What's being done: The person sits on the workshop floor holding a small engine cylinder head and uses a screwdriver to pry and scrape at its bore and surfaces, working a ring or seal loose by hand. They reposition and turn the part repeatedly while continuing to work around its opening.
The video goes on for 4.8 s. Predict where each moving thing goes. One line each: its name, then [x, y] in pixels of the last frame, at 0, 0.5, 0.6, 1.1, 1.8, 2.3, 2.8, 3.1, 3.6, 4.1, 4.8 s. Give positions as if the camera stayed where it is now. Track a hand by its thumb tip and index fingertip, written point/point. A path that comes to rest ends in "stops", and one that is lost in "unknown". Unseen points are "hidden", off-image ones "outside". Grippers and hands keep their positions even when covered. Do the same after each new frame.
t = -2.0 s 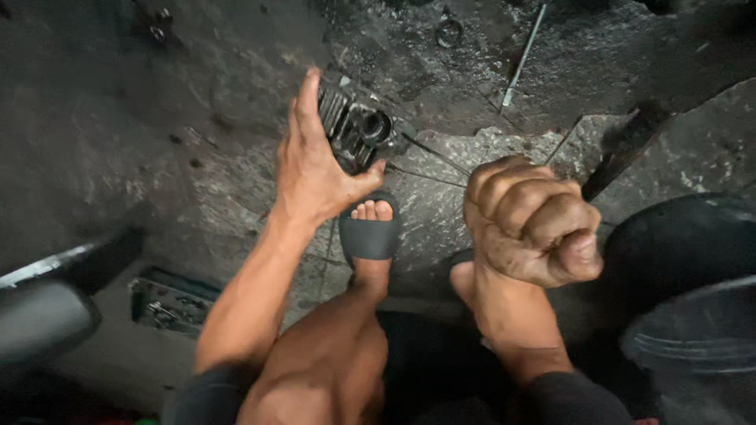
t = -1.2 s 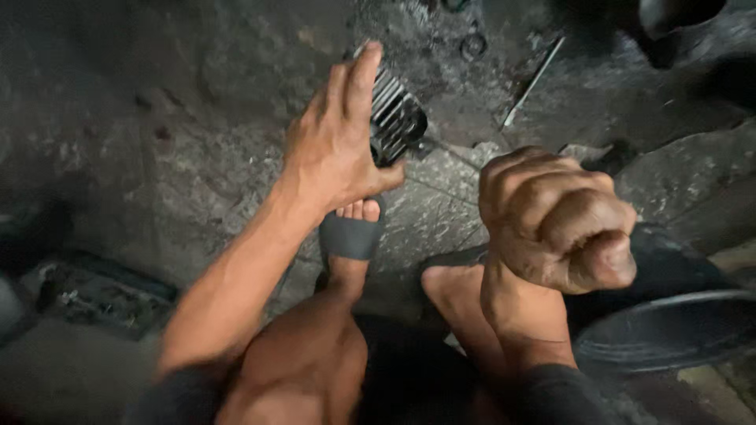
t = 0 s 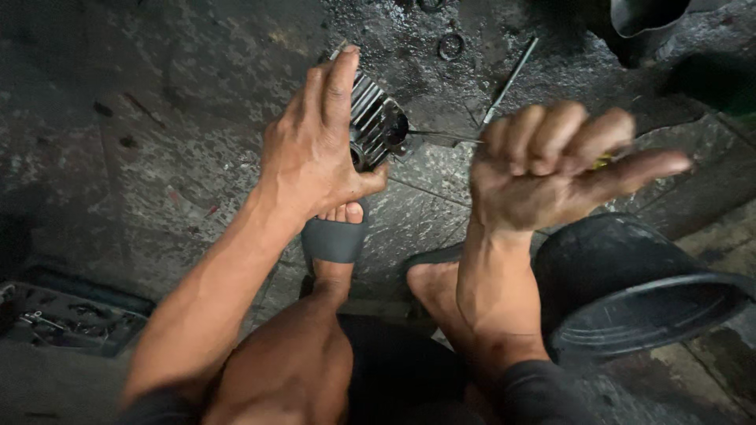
screwdriver with yellow handle: [470, 141] [432, 134] [436, 146] [423, 135] [420, 136] [419, 136] [425, 139] [442, 145] [434, 145] [443, 152] [457, 161]
left hand: [376, 167]/[347, 47] [377, 166]/[343, 44] [378, 164]/[345, 44] [382, 169]/[351, 53] [382, 166]/[351, 51] [381, 166]/[350, 48] [378, 166]/[349, 50] [381, 164]/[343, 46] [380, 158]/[343, 48] [378, 164]/[341, 48] [392, 151]/[330, 37]
right hand: [686, 174]/[583, 166] [610, 185]/[508, 189] [587, 193]/[498, 199] [550, 179]/[486, 191] [534, 178]/[495, 192] [537, 204]/[489, 198] [565, 207]/[524, 208] [574, 178]/[508, 183] [553, 166]/[492, 178] [528, 179]/[478, 177] [573, 253]/[506, 241]

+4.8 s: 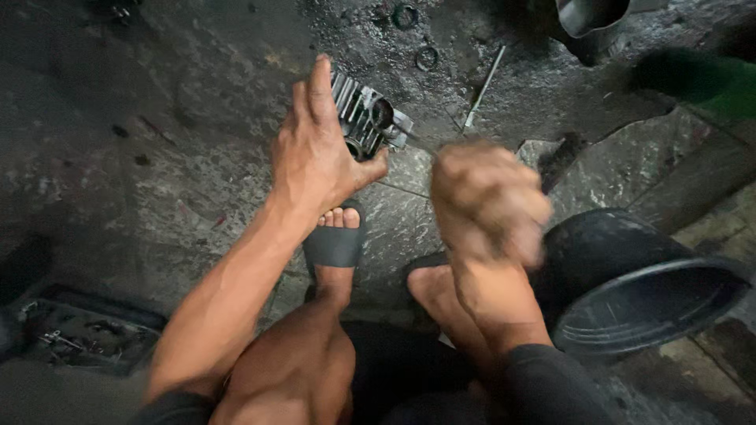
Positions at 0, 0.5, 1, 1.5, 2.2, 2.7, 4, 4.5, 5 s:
finned metal cylinder head: [363, 118] [360, 131] [360, 133] [355, 136] [354, 141] [350, 139] [341, 148] [357, 147] [352, 150]
screwdriver with yellow handle: [429, 151] [401, 164] [407, 167] [394, 160] hidden hidden [402, 160] [418, 176] [417, 179]
left hand: [381, 156]/[317, 56] [386, 167]/[310, 79] [388, 167]/[308, 82] [384, 171]/[311, 88] [377, 175]/[304, 86] [376, 173]/[297, 87] [366, 190]/[287, 125] [370, 191]/[325, 136] [362, 184]/[322, 134]
right hand: [534, 224]/[480, 222] [445, 260]/[426, 246] [451, 265]/[435, 256] [465, 256]/[451, 250] [454, 207]/[436, 217] [486, 193]/[454, 211] [494, 186]/[447, 207] [518, 221]/[469, 240] [481, 235]/[441, 247]

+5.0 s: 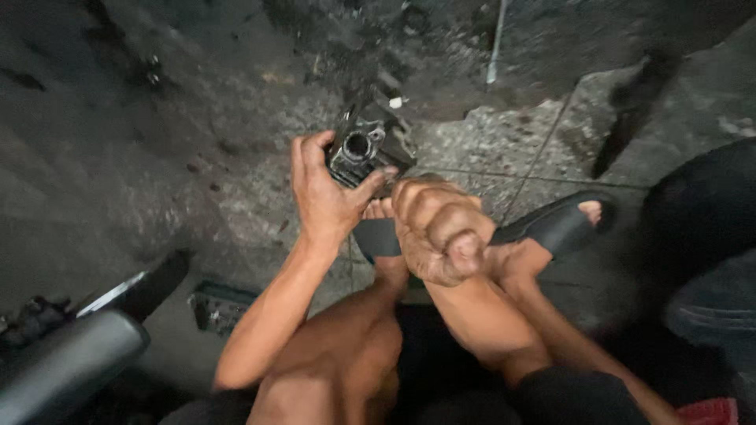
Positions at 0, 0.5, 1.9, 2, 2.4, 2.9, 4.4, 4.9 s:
finned metal cylinder head: [369, 142] [373, 127] [373, 141] [374, 141] [374, 143] [376, 146] [377, 132] [378, 137]
screwdriver with yellow handle: [393, 177] [403, 165] [400, 181] [400, 181] [399, 189] [399, 191] [394, 179] [411, 203]
left hand: [387, 173]/[333, 134] [391, 164]/[339, 125] [384, 180]/[332, 131] [384, 181]/[334, 131] [384, 183]/[336, 137] [388, 193]/[336, 145] [377, 170]/[335, 125] [373, 177]/[338, 136]
right hand: [467, 234]/[443, 244] [422, 190]/[422, 162] [442, 205]/[404, 177] [442, 217]/[405, 181] [437, 226]/[408, 193] [449, 230]/[416, 193] [409, 216]/[398, 172] [420, 213]/[397, 182]

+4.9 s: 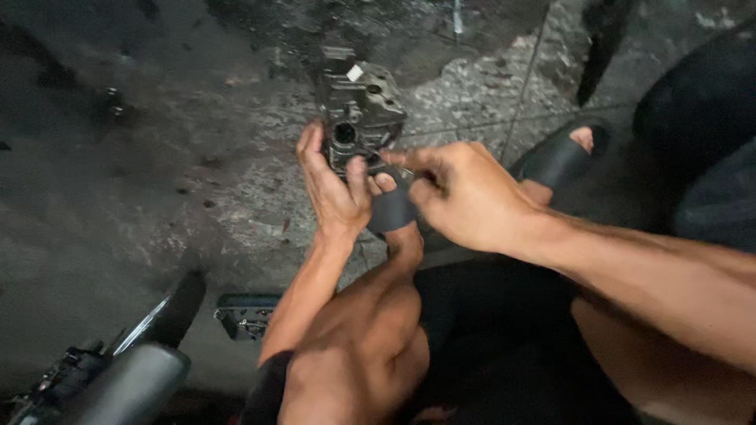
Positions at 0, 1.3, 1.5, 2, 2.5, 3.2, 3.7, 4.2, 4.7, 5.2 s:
finned metal cylinder head: [358, 116] [357, 105] [358, 109] [356, 103] [354, 96] [359, 101] [359, 104] [364, 107] [361, 108] [366, 100]
screwdriver with yellow handle: [406, 175] [375, 194] [380, 189] [395, 166] [370, 165] [391, 174] [386, 153] [401, 167] [403, 184] [421, 173]
left hand: [362, 158]/[318, 125] [348, 142]/[317, 114] [347, 145]/[317, 113] [346, 139]/[317, 107] [341, 123]/[313, 96] [350, 136]/[319, 109] [348, 139]/[318, 102] [353, 145]/[323, 108] [353, 149]/[320, 113] [358, 134]/[322, 100]
right hand: [417, 183]/[387, 157] [379, 195]/[360, 155] [382, 194]/[363, 155] [406, 183]/[379, 151] [377, 177]/[360, 143] [390, 192]/[374, 155] [408, 173]/[377, 143] [397, 182]/[372, 148] [392, 190]/[369, 162] [423, 193]/[393, 153]

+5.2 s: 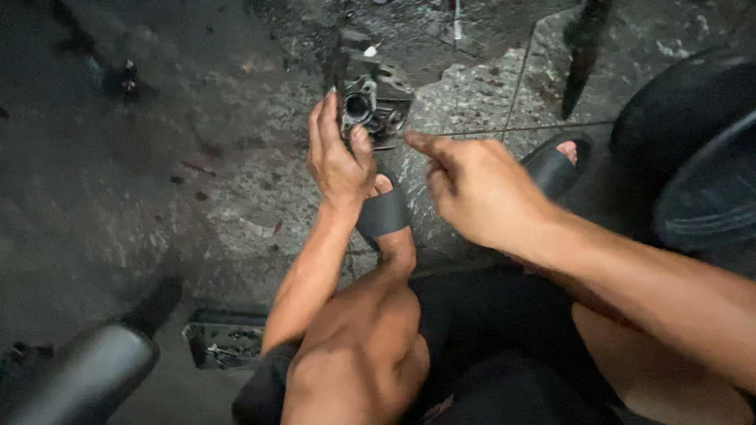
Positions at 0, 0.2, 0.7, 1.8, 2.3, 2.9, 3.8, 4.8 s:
finned metal cylinder head: [371, 97] [372, 98] [372, 104] [373, 103] [370, 100] [365, 91] [361, 83] [365, 88]
screwdriver with yellow handle: [423, 155] [408, 135] [404, 130] [403, 143] [400, 139] [393, 138] [395, 128] [398, 144]
left hand: [361, 127]/[329, 95] [382, 130]/[331, 96] [397, 142]/[335, 108] [397, 141]/[340, 102] [390, 135]/[335, 97] [382, 125]/[327, 92] [376, 109]/[324, 79] [379, 118]/[326, 90]
right hand: [424, 173]/[397, 135] [447, 172]/[417, 131] [447, 179]/[408, 128] [429, 180]/[409, 136] [425, 169]/[406, 136] [400, 173]/[394, 135] [405, 148]/[381, 129] [395, 149]/[379, 127]

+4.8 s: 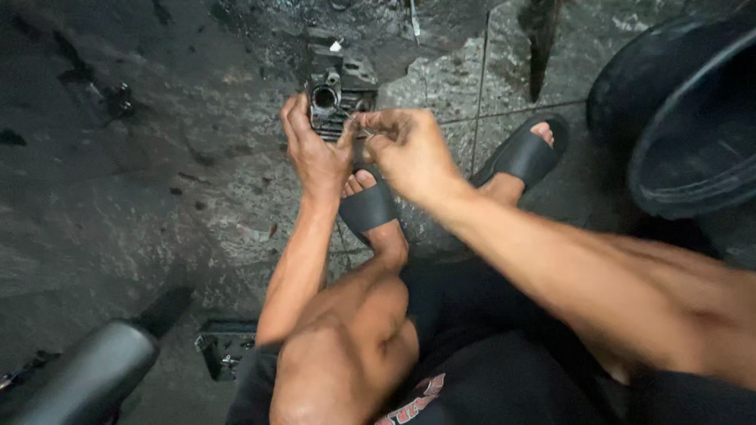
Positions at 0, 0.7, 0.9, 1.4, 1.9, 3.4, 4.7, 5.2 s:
finned metal cylinder head: [339, 90] [338, 89] [338, 85] [343, 85] [349, 81] [366, 83] [269, 68] [264, 66]
screwdriver with yellow handle: [369, 136] [366, 118] [362, 143] [363, 110] [371, 105] [441, 112] [365, 127] [370, 121]
left hand: [356, 117]/[302, 94] [355, 115]/[302, 92] [355, 110]/[301, 91] [363, 109]/[308, 86] [377, 110]/[318, 82] [351, 97]/[335, 98] [243, 74]/[229, 75] [241, 74]/[231, 82]
right hand: [365, 141]/[350, 122] [390, 129]/[364, 117] [363, 148]/[348, 128] [386, 143]/[372, 118] [397, 130]/[396, 113] [462, 125]/[427, 106] [371, 130]/[341, 115] [361, 121]/[333, 107]

